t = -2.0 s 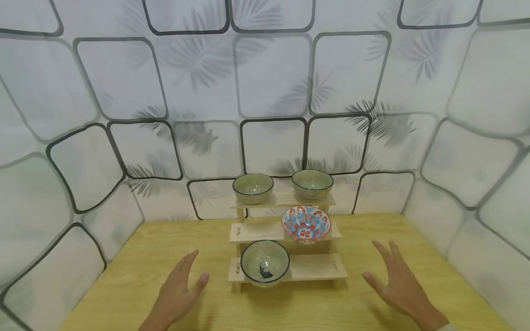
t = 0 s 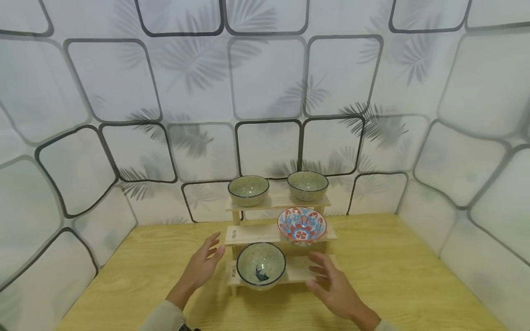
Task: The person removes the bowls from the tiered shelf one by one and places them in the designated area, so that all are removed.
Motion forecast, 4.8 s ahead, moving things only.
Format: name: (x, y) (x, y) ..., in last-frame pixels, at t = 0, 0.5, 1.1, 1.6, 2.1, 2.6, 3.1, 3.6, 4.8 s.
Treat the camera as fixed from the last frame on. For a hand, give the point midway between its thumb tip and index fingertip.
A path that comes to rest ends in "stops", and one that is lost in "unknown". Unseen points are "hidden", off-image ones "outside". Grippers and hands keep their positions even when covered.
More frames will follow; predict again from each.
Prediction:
green bowl with dark rim: (261, 266) (261, 266) (261, 266) (261, 266) (261, 267) (261, 268) (257, 275) (251, 285) (242, 307)
right hand: (307, 267) (292, 271) (278, 270) (276, 278) (276, 280) (276, 281) (274, 288) (270, 297) (267, 318)

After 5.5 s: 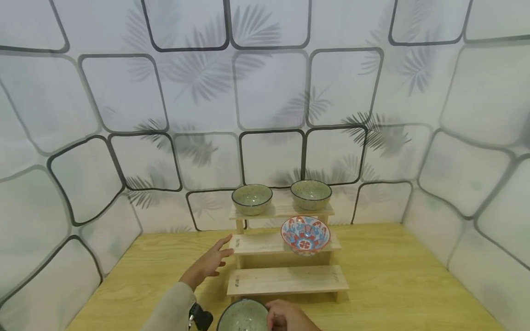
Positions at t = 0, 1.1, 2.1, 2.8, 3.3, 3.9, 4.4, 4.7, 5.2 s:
right hand: outside (265, 311) (287, 267) (321, 237) (335, 233) (318, 239) (316, 245) stops

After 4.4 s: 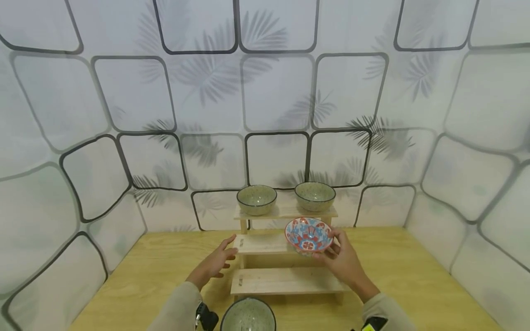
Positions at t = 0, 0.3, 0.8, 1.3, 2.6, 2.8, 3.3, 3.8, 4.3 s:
red and blue patterned bowl: (309, 236) (309, 236) (309, 236) (312, 238) (313, 262) (312, 270) (311, 286) (307, 299) (305, 308)
right hand: (319, 246) (319, 247) (320, 248) (324, 249) (329, 278) (329, 286) (329, 300) (326, 309) (326, 318)

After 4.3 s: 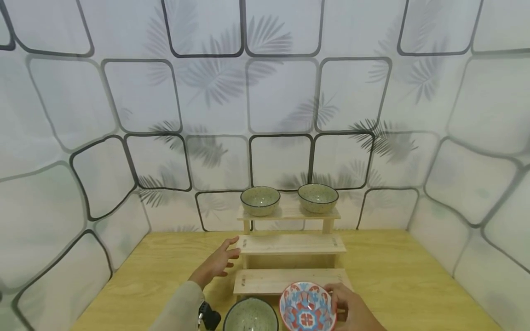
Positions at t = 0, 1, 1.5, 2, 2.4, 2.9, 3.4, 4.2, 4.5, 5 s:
right hand: (329, 319) (329, 325) (330, 326) (327, 307) (337, 263) (337, 230) (343, 204) (325, 203) (323, 205) (327, 211)

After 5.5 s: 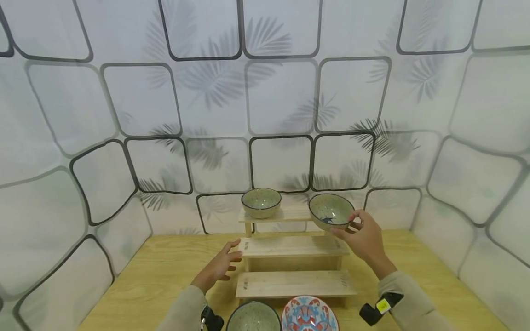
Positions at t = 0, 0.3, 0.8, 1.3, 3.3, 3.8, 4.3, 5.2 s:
green bowl with dark rim: (331, 211) (334, 221) (336, 243) (345, 263) hidden hidden (350, 321) (350, 321)
right hand: (339, 225) (344, 237) (352, 258) (364, 280) unknown

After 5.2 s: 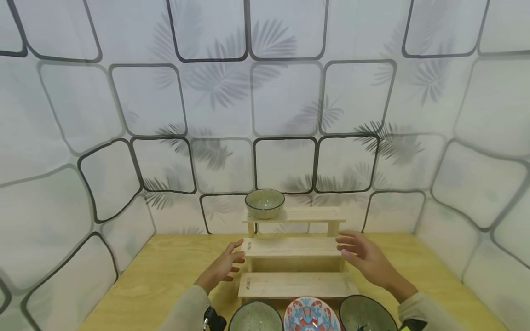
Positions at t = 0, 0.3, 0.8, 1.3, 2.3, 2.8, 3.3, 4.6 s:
green bowl with dark rim: (265, 203) (265, 203) (265, 203) (265, 203) (267, 205) (278, 208) (299, 221) (393, 277)
right hand: (340, 241) (321, 234) (299, 219) (283, 207) (273, 213) (287, 220) (310, 235) (409, 297)

